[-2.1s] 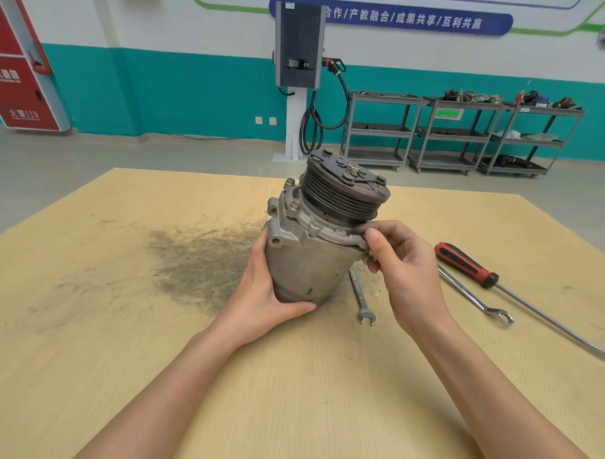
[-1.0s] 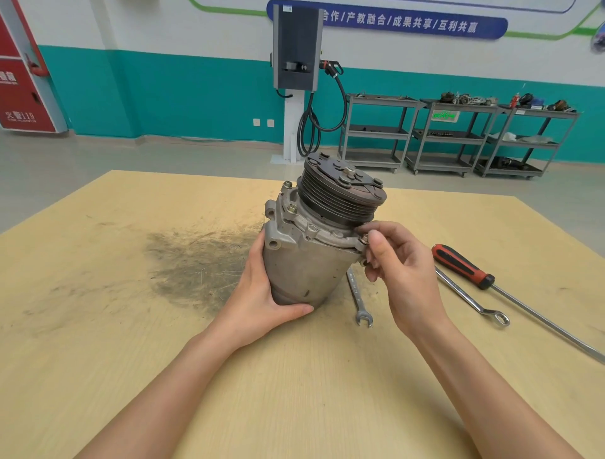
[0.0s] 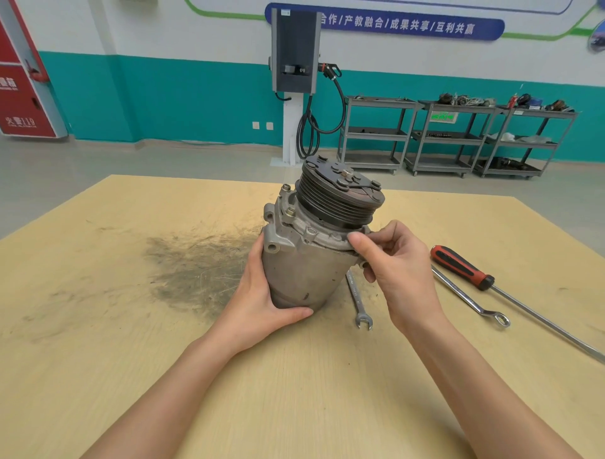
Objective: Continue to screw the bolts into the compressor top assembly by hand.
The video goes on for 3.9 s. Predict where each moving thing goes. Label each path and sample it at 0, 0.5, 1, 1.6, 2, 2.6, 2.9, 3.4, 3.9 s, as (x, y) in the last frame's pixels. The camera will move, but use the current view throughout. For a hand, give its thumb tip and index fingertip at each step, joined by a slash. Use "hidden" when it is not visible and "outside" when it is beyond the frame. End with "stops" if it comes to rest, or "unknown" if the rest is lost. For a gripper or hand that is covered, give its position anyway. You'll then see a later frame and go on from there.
hex-head bolt: hidden hidden hidden hidden (419, 278) (419, 280) (415, 238) (303, 229) (319, 224)
left hand: (315, 311)/(270, 237) (315, 312)/(271, 234) (314, 312)/(272, 239) (313, 312)/(271, 242) (315, 311)/(270, 241) (315, 310)/(267, 240) (315, 312)/(269, 239) (316, 310)/(272, 237) (315, 310)/(265, 225)
right hand: (351, 233)/(368, 246) (355, 237)/(364, 242) (360, 237)/(356, 238) (357, 232)/(355, 241) (425, 221)/(422, 233) (419, 286)/(427, 285) (416, 236)/(419, 230) (307, 226)/(308, 215) (326, 224)/(323, 213)

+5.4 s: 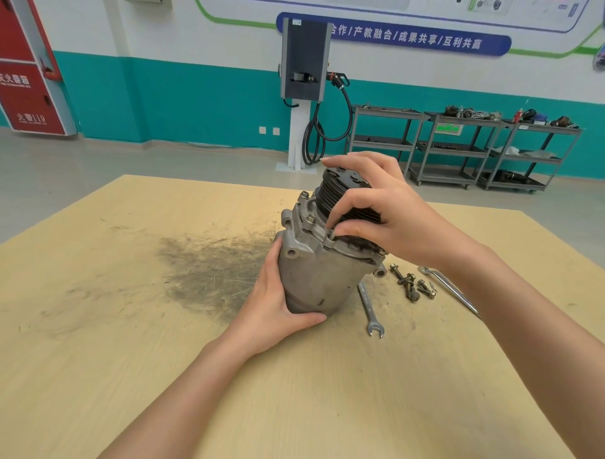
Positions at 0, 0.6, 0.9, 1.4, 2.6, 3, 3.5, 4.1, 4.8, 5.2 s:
right hand: (331, 230)/(329, 226) (320, 236)/(337, 230) (331, 236)/(333, 231) (322, 234)/(337, 229) (320, 231)/(341, 227) (322, 232)/(339, 229) (322, 234)/(330, 227) (327, 233)/(337, 230) (331, 236)/(327, 230) (331, 231)/(330, 229)

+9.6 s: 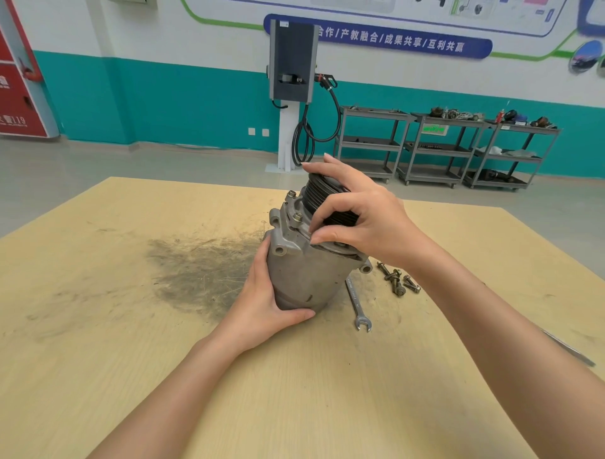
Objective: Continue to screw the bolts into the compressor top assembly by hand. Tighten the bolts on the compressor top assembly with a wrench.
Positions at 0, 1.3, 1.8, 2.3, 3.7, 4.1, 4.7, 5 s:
silver open-end wrench: (355, 302) (355, 302) (355, 302) (355, 302) (355, 302) (355, 302) (354, 296) (373, 307)
right hand: (308, 237)/(310, 230) (305, 239)/(307, 233) (309, 239)/(309, 232) (305, 239)/(310, 233) (308, 239)/(306, 233) (423, 221)/(413, 230) (346, 292)/(353, 284) (362, 291)/(363, 282)

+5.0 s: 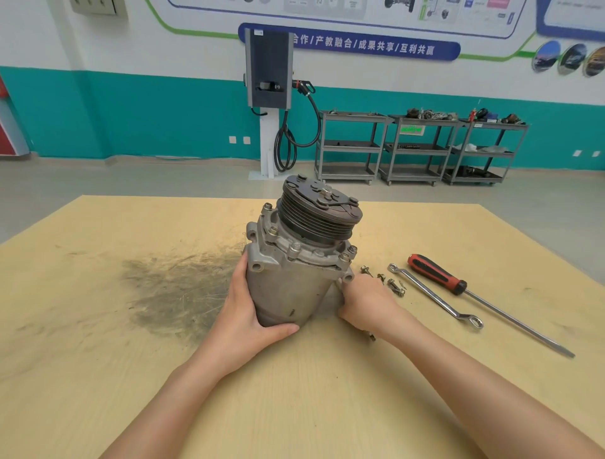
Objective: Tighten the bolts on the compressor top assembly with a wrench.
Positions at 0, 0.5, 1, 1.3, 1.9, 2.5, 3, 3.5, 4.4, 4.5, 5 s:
silver open-end wrench: (357, 317) (407, 246) (410, 245) (405, 247) (412, 268) (409, 288) (389, 293) (388, 259) (419, 280) (425, 274) (416, 258)
right hand: (348, 299)/(348, 289) (401, 240)/(390, 220) (412, 233)/(396, 241) (407, 234)/(391, 241) (402, 253)/(386, 258) (381, 270)/(380, 267) (372, 272)/(361, 262) (390, 252)/(371, 253) (392, 257)/(378, 261) (400, 250)/(384, 255) (408, 242)/(383, 254)

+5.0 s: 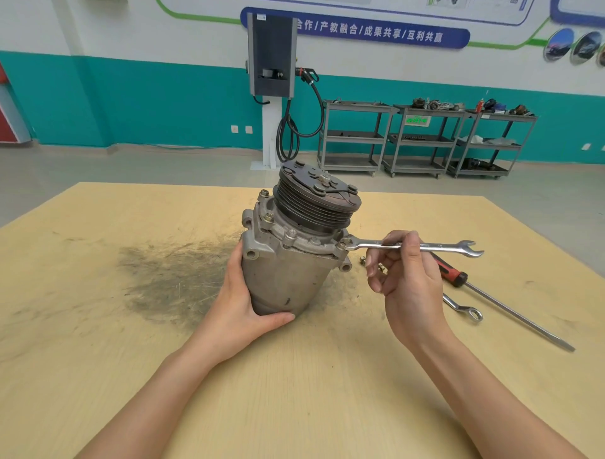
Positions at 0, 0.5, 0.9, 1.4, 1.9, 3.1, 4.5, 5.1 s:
silver open-end wrench: (412, 246) (413, 261) (403, 283) (418, 255) (377, 239) (343, 271) (269, 261) (367, 154)
left hand: (295, 317)/(252, 244) (294, 317)/(251, 245) (295, 317)/(252, 245) (295, 317)/(252, 249) (295, 318)/(253, 247) (297, 316)/(247, 234) (292, 313)/(256, 250) (297, 316)/(240, 232)
right hand: (407, 232)/(381, 244) (396, 237)/(375, 249) (377, 254)/(361, 252) (403, 237)/(379, 248) (359, 221)/(336, 233) (310, 243)/(299, 239) (246, 232)/(256, 235) (324, 153)/(327, 146)

